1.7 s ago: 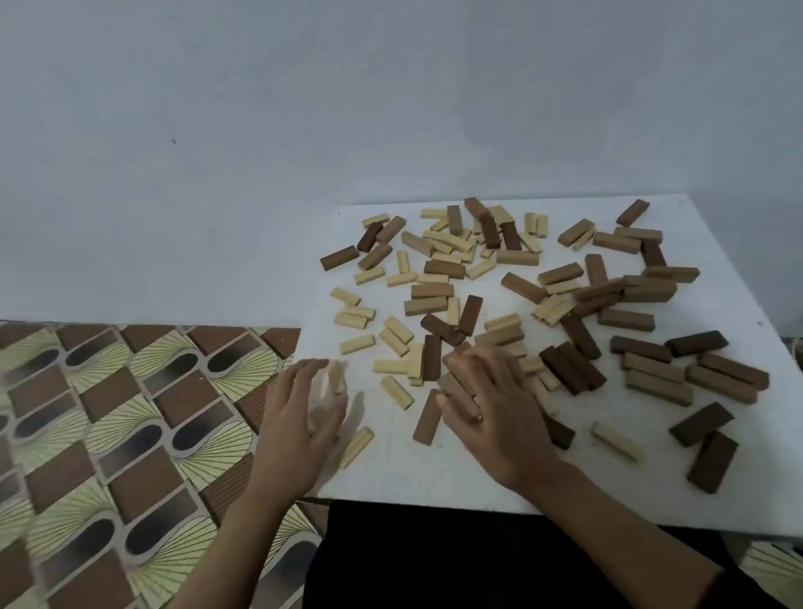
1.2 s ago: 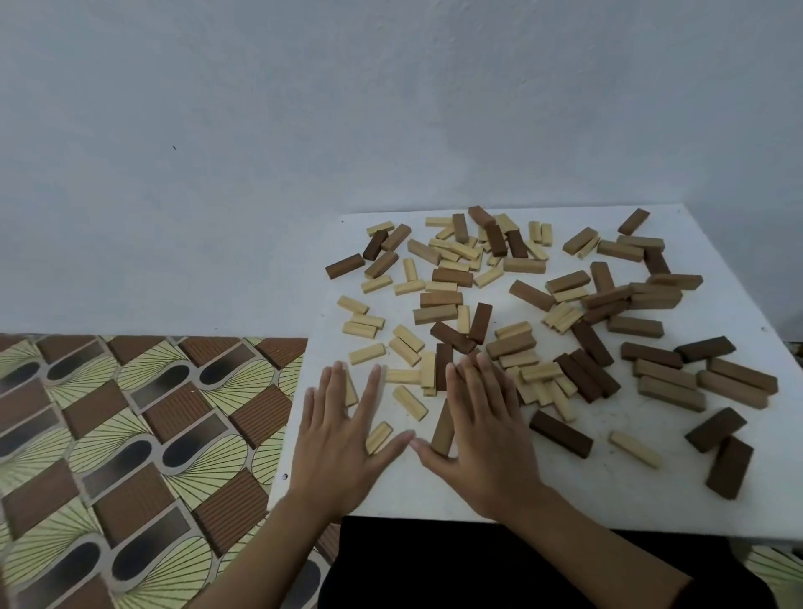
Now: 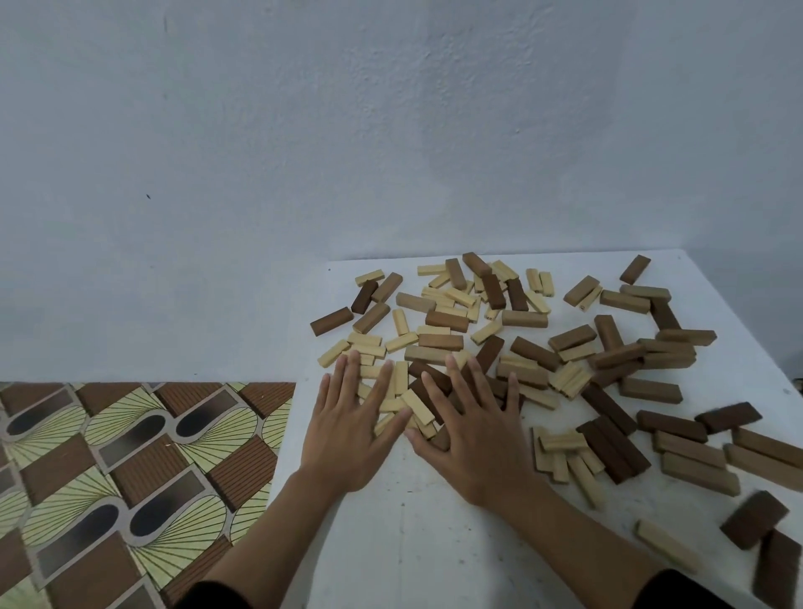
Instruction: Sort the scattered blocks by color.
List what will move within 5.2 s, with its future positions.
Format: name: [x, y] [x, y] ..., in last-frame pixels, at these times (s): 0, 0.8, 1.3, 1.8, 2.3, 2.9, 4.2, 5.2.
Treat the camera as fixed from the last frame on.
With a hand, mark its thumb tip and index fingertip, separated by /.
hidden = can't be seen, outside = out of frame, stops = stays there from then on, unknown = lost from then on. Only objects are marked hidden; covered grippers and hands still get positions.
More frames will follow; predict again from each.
dark reddish brown wooden block: hidden hidden hidden hidden hidden [493, 372] [493, 372] [503, 356]
reddish brown wooden block: [331, 321] [341, 318] [357, 316] [357, 308] stops
pale wooden block: [669, 546] [669, 546] [669, 546] [669, 546] [669, 546] [669, 546] [644, 468] [611, 399]
dark brown wooden block: [754, 519] [754, 519] [754, 519] [754, 519] [754, 519] [754, 519] [711, 476] hidden
left hand: [404, 410]/[387, 357] [374, 349]/[352, 318] [382, 334]/[368, 312] [385, 339]/[373, 310] [406, 372]/[392, 334] [543, 419]/[550, 412] [652, 476]/[616, 391] [631, 402]/[585, 335]
right hand: [408, 429]/[426, 375] [410, 412]/[435, 359] [407, 391]/[429, 351] [420, 374]/[439, 342] [418, 376]/[431, 347] [597, 402]/[582, 389] [666, 473]/[720, 390] [631, 392]/[655, 329]

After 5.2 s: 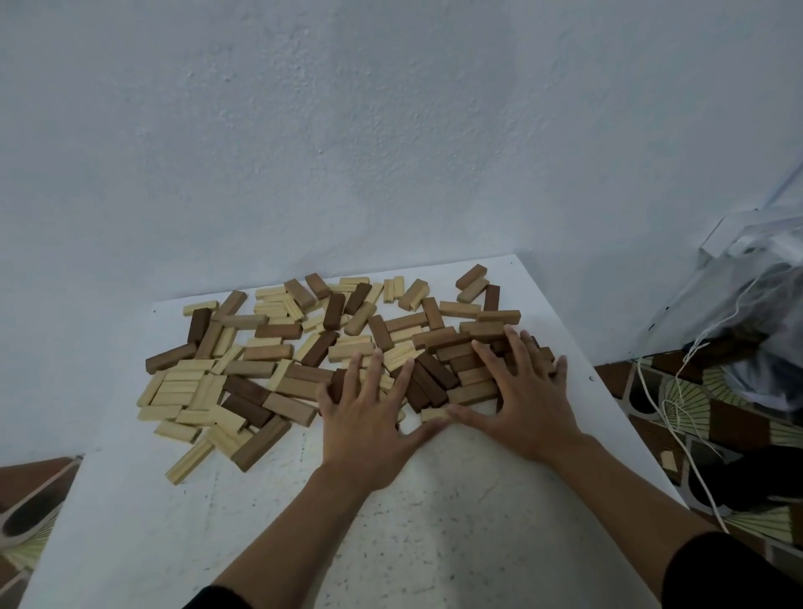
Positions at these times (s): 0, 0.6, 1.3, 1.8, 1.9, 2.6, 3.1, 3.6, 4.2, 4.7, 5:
medium brown wooden block: [230, 306] [230, 306] [230, 306] [230, 306] [230, 306] [230, 306] [230, 306] [230, 306] [234, 293] [248, 296] [242, 275]
warm brown wooden block: [300, 294] [300, 294] [313, 280] [303, 294] [300, 297] [280, 325] [280, 325] [280, 325] [285, 315] [285, 314] [284, 299]
tan brown wooden block: [290, 408] [290, 408] [290, 408] [290, 408] [290, 408] [290, 408] [268, 434] [268, 417] [288, 396] stops
left hand: [444, 416]/[409, 352] [398, 359]/[384, 339] [305, 289]/[304, 275] [302, 302]/[304, 285] [299, 302]/[304, 282] [234, 417]/[232, 377] [229, 450]/[201, 381] [229, 426]/[208, 363] [217, 297]/[224, 298] [233, 293]/[230, 300] [225, 275]/[227, 285]
right hand: [451, 405]/[477, 336] [462, 351]/[470, 327] [309, 281]/[319, 269] [306, 285]/[307, 278] [303, 287]/[301, 281] [276, 391]/[297, 349] [227, 435]/[247, 368] [225, 410]/[245, 353] [291, 317]/[306, 312] [287, 314]/[300, 312] [291, 304]/[300, 302]

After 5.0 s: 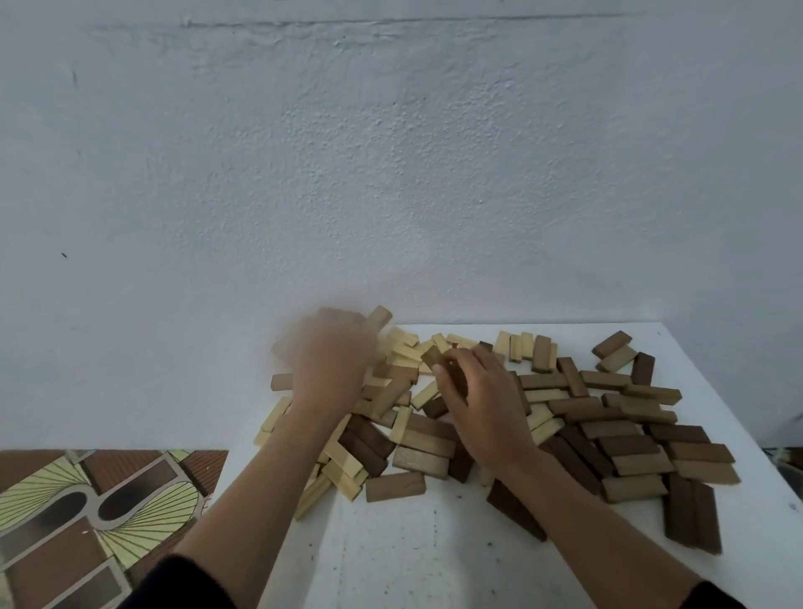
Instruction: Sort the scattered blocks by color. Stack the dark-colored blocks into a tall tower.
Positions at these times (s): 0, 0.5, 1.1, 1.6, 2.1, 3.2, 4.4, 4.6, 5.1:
medium brown wooden block: [376, 319] [404, 534] [433, 599] outside outside [433, 607] [431, 607] outside outside
warm brown wooden block: [435, 360] [452, 540] outside outside outside outside outside outside outside
dark brown wooden block: [517, 510] [517, 510] [517, 510] [517, 510] [504, 502] [481, 582] [477, 598] [466, 603] outside
left hand: [368, 321]/[364, 330] [399, 536]/[398, 529] [415, 603]/[424, 575] outside/[433, 568] outside/[431, 559] outside/[429, 550] outside/[441, 564] outside/[432, 557] outside/[385, 569]
right hand: [439, 365]/[441, 359] [458, 544]/[453, 522] outside/[457, 578] [481, 602]/[444, 556] [525, 559]/[511, 511] outside/[475, 547] outside/[447, 557] outside/[437, 562] outside/[389, 580]

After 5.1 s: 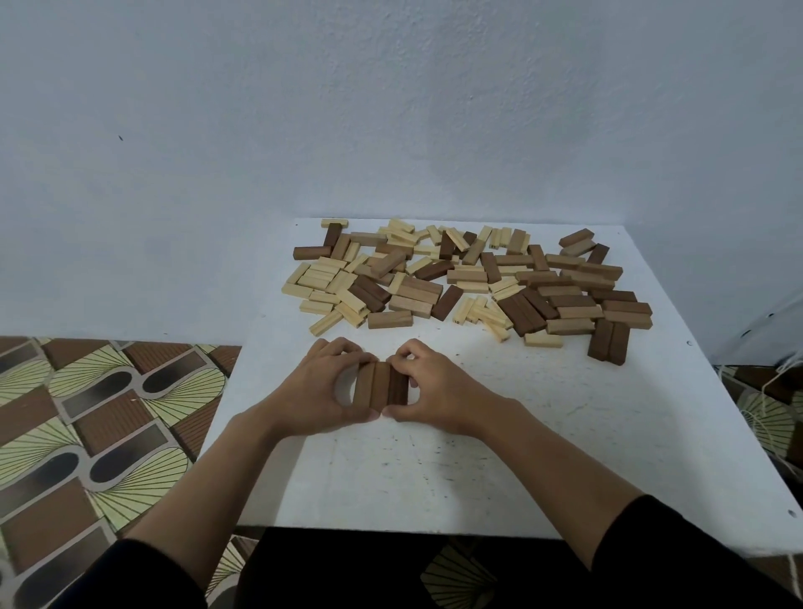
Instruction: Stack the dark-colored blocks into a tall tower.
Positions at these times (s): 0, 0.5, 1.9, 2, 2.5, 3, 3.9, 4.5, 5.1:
medium brown wooden block: [364, 385] [341, 388] [330, 382] stops
warm brown wooden block: [380, 385] [357, 389] [345, 382] [346, 382] hidden hidden [347, 383] stops
dark brown wooden block: [398, 385] [374, 388] [362, 383] [361, 382] hidden hidden [368, 382] stops
dark reddish brown wooden block: [447, 303] [447, 303] [447, 303] [447, 303] [444, 301] [448, 319] [473, 385] [470, 380] [457, 374]
medium brown wooden block: [390, 319] [390, 319] [390, 319] [390, 319] [394, 318] [411, 338] [455, 389] [452, 386] [441, 384]
left hand: [381, 412]/[379, 359] [356, 413]/[356, 360] [346, 410]/[348, 356] [347, 412]/[348, 355] [403, 345]/[391, 314] [421, 363]/[424, 346] [476, 410]/[464, 358] [477, 399]/[460, 355] [463, 392]/[448, 351]
right hand: [379, 409]/[382, 366] [355, 409]/[358, 362] [342, 404]/[350, 354] [342, 405]/[351, 355] [438, 329]/[441, 301] [455, 340]/[444, 334] [525, 362]/[511, 344] [516, 336]/[515, 321] [437, 317]/[427, 302]

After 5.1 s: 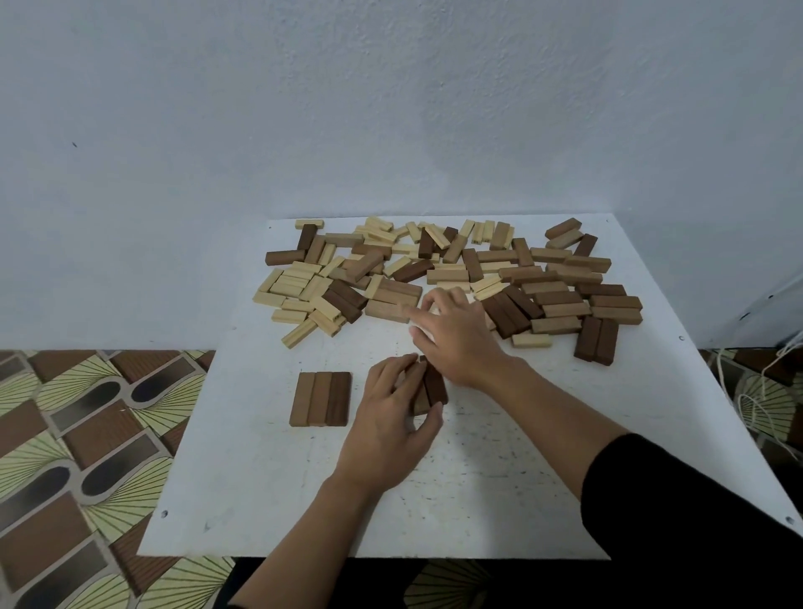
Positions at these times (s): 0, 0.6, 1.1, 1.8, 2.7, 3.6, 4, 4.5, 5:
tan brown wooden block: [386, 311] [437, 352] [454, 387] [457, 401] [456, 403] [445, 392] stops
dark reddish brown wooden block: [435, 383] [430, 383] [438, 389] [438, 402] [437, 404] [445, 409] stops
medium brown wooden block: [419, 394] [414, 397] [420, 402] [419, 401] [418, 406] [445, 429] stops
left hand: [440, 403]/[425, 359] [436, 411]/[421, 375] [447, 423]/[430, 364] [432, 430]/[433, 372] [411, 406]/[430, 345] [447, 433]/[424, 380] [436, 439]/[409, 386] [425, 433]/[409, 391] [423, 433]/[410, 391]
right hand: [413, 324]/[403, 307] [467, 364]/[448, 353] [455, 404]/[445, 364] [442, 435]/[433, 379] [480, 398]/[472, 387] [465, 382]/[443, 364] [467, 457]/[486, 388] [470, 438]/[473, 386] [470, 436]/[475, 389]

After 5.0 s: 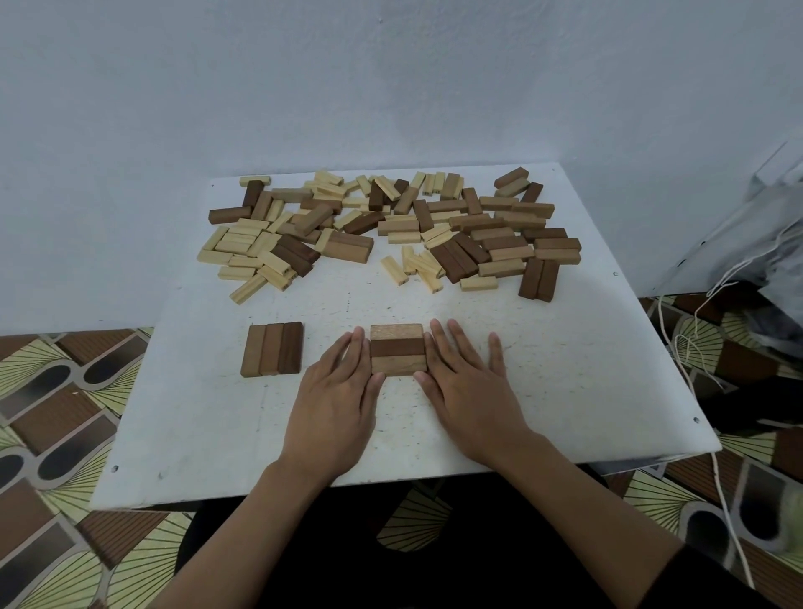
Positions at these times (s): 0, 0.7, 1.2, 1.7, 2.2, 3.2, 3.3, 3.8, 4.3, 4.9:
tan brown wooden block: [397, 331] [397, 331] [398, 332] [398, 331] [395, 332] [270, 327] stops
dark reddish brown wooden block: [397, 348] [397, 346] [398, 347] [398, 347] [395, 348] [270, 342] stops
medium brown wooden block: [398, 365] [398, 364] [398, 365] [399, 364] [395, 367] [271, 358] stops
left hand: [377, 373]/[364, 337] [385, 374]/[365, 321] [390, 374]/[378, 315] [394, 375]/[381, 317] [391, 378]/[380, 325] [255, 371]/[261, 321] [256, 370]/[261, 321] [254, 369]/[259, 317] [251, 373]/[259, 312] [242, 299]/[249, 295]
right hand: [421, 371]/[427, 330] [413, 368]/[435, 314] [412, 376]/[412, 312] [412, 379]/[411, 312] [411, 379]/[405, 328] [279, 369]/[287, 309] [279, 370]/[288, 309] [277, 370]/[289, 320] [277, 373]/[290, 307] [317, 293]/[317, 294]

